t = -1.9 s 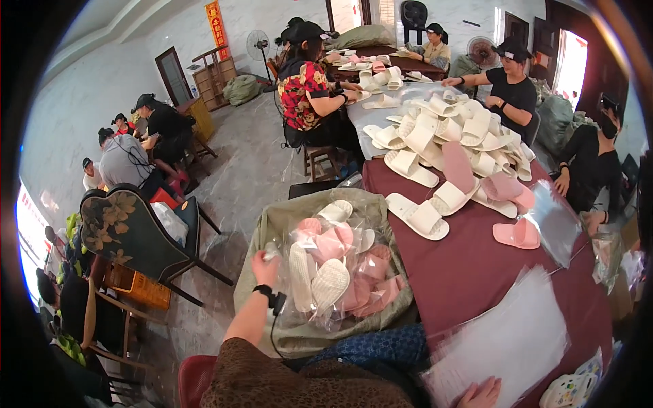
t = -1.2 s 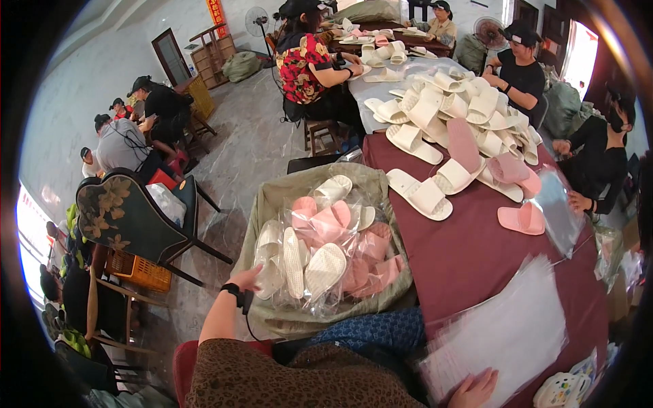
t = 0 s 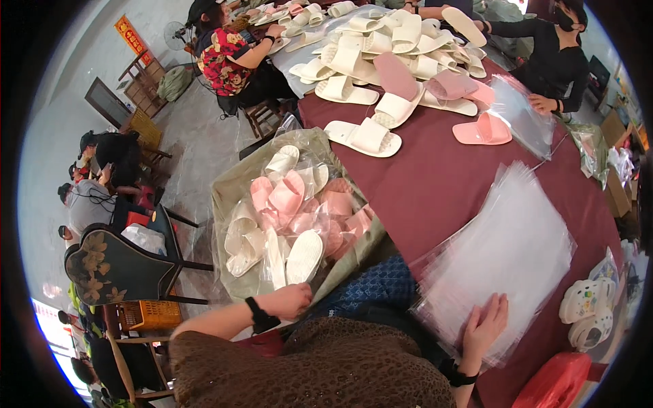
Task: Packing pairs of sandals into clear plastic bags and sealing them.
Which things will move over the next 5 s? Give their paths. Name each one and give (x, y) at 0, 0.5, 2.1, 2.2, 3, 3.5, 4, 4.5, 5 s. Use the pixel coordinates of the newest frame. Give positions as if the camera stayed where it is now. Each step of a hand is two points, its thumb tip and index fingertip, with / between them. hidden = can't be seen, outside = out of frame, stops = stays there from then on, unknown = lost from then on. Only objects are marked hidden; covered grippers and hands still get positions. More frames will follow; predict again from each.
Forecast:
cream slide sandal: (363, 138) (363, 138) (363, 138) (363, 138) (363, 138) (363, 138) (363, 138) (363, 138) (433, 186)
cream slide sandal: (397, 108) (397, 108) (397, 108) (397, 108) (397, 108) (397, 108) (397, 108) (397, 108) (427, 132)
bagged pair of cream sandals: (243, 240) (243, 233) (257, 231) (257, 231) (257, 231) hidden hidden hidden hidden
bagged pair of cream sandals: (294, 258) (294, 258) (297, 278) (291, 281) (298, 289) (278, 242) (271, 262) (288, 267) (288, 267)
left hand: (300, 312)/(301, 307) (261, 268)/(255, 255) (264, 294)/(266, 284) (243, 294)/(250, 287) (298, 319)/(290, 285) (253, 233)/(256, 220) (281, 265)/(277, 248) (344, 172)/(331, 158) (446, 186)/(437, 161)

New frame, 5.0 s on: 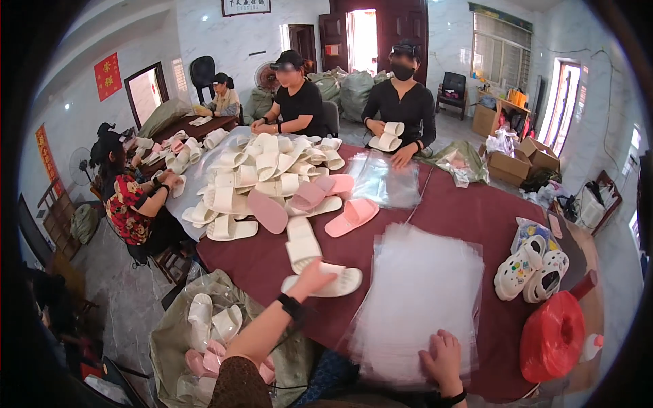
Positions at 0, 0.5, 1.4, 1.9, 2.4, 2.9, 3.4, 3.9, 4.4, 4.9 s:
cream slide sandal: (326, 282) (359, 306) (349, 277) (433, 314) (453, 310) (455, 300) (435, 289) (442, 290) (463, 290) (463, 295)
cream slide sandal: (302, 243) (338, 270) (335, 246) (418, 290) (419, 312) (421, 307) (406, 300) (409, 304) (437, 298) (436, 310)
left hand: (335, 277)/(320, 261) (328, 292)/(330, 261) (337, 269)/(339, 258) (424, 315)/(417, 292) (395, 352)/(399, 325) (395, 347)/(399, 322) (391, 350)/(396, 321) (388, 347)/(395, 319) (382, 335)/(384, 307) (379, 333)/(380, 307)
right hand: (425, 352)/(436, 336) (419, 352)/(431, 335) (416, 349)/(429, 333) (435, 349)/(448, 335) (432, 337)/(452, 324) (425, 316)/(444, 313) (419, 296)/(428, 295) (423, 298)/(436, 294) (452, 295)/(455, 302) (454, 309)/(461, 311)

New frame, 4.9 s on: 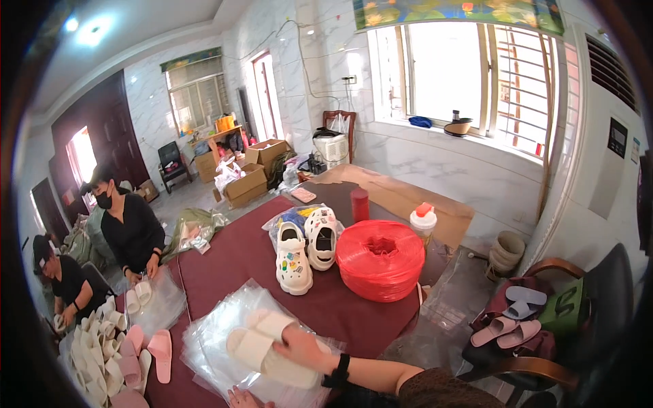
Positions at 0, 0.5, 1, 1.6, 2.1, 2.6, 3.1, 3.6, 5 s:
cream slide sandal: (273, 325) (288, 339) (319, 311) (334, 316) (314, 335) (318, 336) (311, 331) (266, 327) (270, 323)
cream slide sandal: (267, 357) (283, 371) (306, 342) (323, 347) (310, 367) (316, 368) (308, 363) (267, 363) (270, 353)
clear plastic bag: (250, 345) (250, 345) (250, 345) (250, 363) (245, 359) (256, 377) (248, 371) (234, 365) (235, 374)
left hand: (270, 403)/(246, 390) (293, 405)/(279, 388) (291, 398)/(275, 386) (274, 376)/(233, 359) (259, 378)/(232, 363) (280, 401)/(275, 397) (260, 383)/(218, 367) (276, 398)/(254, 378) (259, 404)/(258, 399)
right hand: (277, 342)/(285, 336) (283, 358)/(290, 349) (319, 329)/(327, 326) (337, 330)/(337, 318) (315, 353)/(321, 346) (317, 350)/(326, 344) (315, 346)/(323, 341) (267, 347)/(270, 338) (269, 338)/(272, 329)

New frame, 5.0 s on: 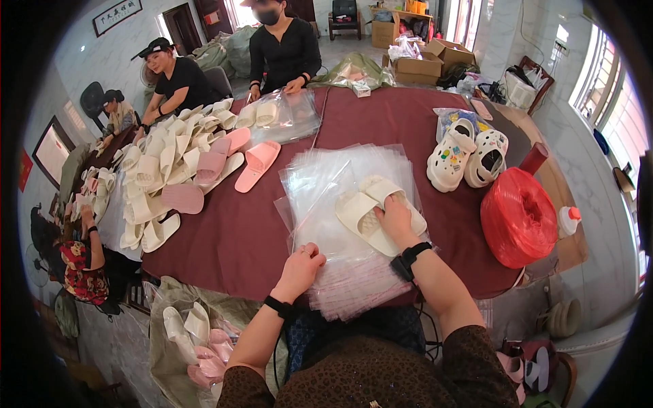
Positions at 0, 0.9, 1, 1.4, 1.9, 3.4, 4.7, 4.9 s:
cream slide sandal: (388, 196) (373, 258) (362, 258) (351, 256) (384, 251) (377, 236) (381, 146) (368, 176)
cream slide sandal: (366, 222) (363, 297) (357, 301) (345, 298) (362, 284) (348, 255) (324, 162) (328, 186)
clear plastic bag: (332, 222) (351, 219) (352, 218) (359, 217) (344, 211) (353, 222) (352, 162) (351, 195)
left hand: (319, 264)/(322, 259) (336, 267)/(322, 224) (335, 266)/(320, 224) (326, 258)/(321, 235) (329, 250)/(332, 244) (304, 251)/(306, 233) (258, 141)/(270, 126) (282, 238)/(291, 229)
right hand: (376, 209)/(385, 202) (372, 281)/(376, 271) (369, 286)/(370, 274) (353, 285)/(350, 269) (371, 272)/(379, 266) (400, 240)/(403, 233) (435, 130)/(432, 117) (420, 225)/(413, 221)

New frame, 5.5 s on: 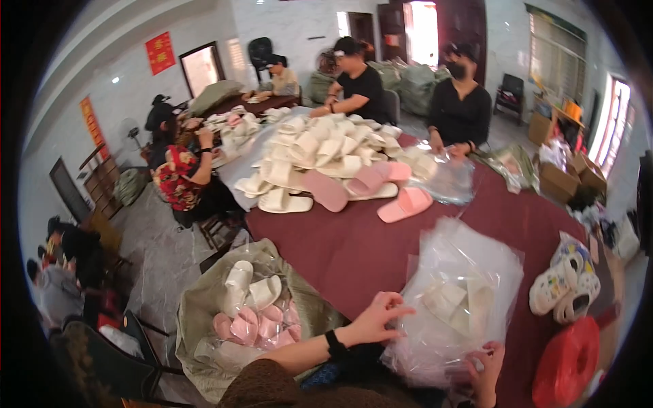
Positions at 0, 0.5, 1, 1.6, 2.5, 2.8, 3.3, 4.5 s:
cream slide sandal: (476, 306) (472, 298) (467, 305) (470, 311) (228, 306) (248, 309) hidden hidden
cream slide sandal: (445, 304) (439, 303) (438, 302) (444, 300) (199, 306) (224, 327) hidden hidden
dusty pink slide sandal: (324, 190) (324, 190) (324, 190) (324, 190) (324, 190) (324, 190) (324, 190) (474, 184)
dusty pink slide sandal: (368, 178) (368, 178) (368, 178) (368, 178) (368, 178) (368, 178) (368, 178) (416, 171)
clear plastic bag: (455, 308) (452, 300) (453, 296) (455, 301) (212, 306) (239, 322) hidden hidden
left hand: (401, 331)/(410, 308) (418, 296)/(411, 294) (428, 287)/(423, 296) (427, 287)/(428, 280) (186, 305)/(193, 304) (236, 335)/(221, 333) (334, 246)/(321, 217) (393, 172)/(406, 164)
right hand: (471, 360)/(478, 352) (481, 326)/(488, 320) (475, 319)/(483, 321) (481, 316)/(473, 320) (453, 337)/(465, 318) (454, 336)/(467, 319) (449, 332)/(466, 318) (446, 331)/(463, 318)

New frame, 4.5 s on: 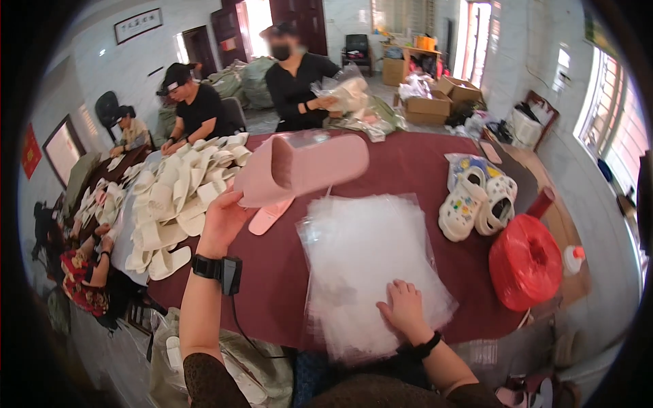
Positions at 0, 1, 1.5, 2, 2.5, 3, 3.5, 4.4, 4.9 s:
dusty pink slide sandal: (326, 163) (370, 306) (416, 274) (387, 297) (385, 280) (391, 266) (424, 277) stops
dusty pink slide sandal: (265, 175) (333, 301) (340, 301) (348, 302) (353, 300) (366, 292) (396, 299) stops
left hand: (238, 191)/(250, 175) (322, 261)/(338, 268) (330, 261)/(343, 269) (333, 260)/(341, 268) (333, 261)/(338, 270) (348, 277)/(333, 263) (351, 305)/(347, 279) (353, 321)/(351, 304) (342, 319)/(338, 311)
right hand: (381, 305)/(391, 286) (373, 322)/(394, 299) (421, 286)/(414, 284) (384, 344)/(372, 351) (361, 304)/(378, 295) (380, 287)/(385, 280) (413, 292)/(420, 286) stops

